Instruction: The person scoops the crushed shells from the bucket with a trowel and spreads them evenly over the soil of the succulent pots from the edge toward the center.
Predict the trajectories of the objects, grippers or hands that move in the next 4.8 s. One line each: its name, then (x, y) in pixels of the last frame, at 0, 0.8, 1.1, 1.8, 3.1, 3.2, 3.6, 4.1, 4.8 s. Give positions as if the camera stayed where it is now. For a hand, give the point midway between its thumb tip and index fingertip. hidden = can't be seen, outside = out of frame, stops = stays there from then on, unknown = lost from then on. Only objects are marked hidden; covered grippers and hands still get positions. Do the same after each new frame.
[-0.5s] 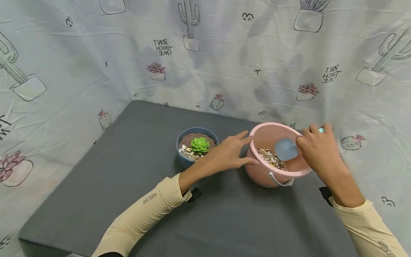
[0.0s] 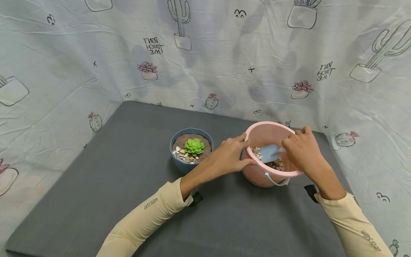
light blue trowel: (275, 152) (279, 146) (287, 146) (239, 137) (228, 133) (249, 133) (303, 147) (289, 148) (271, 153)
left hand: (254, 154) (255, 152) (253, 151) (184, 143) (183, 146) (192, 145) (244, 146) (256, 149) (255, 150)
right hand: (290, 149) (294, 146) (305, 144) (254, 132) (251, 125) (273, 127) (325, 143) (300, 145) (286, 155)

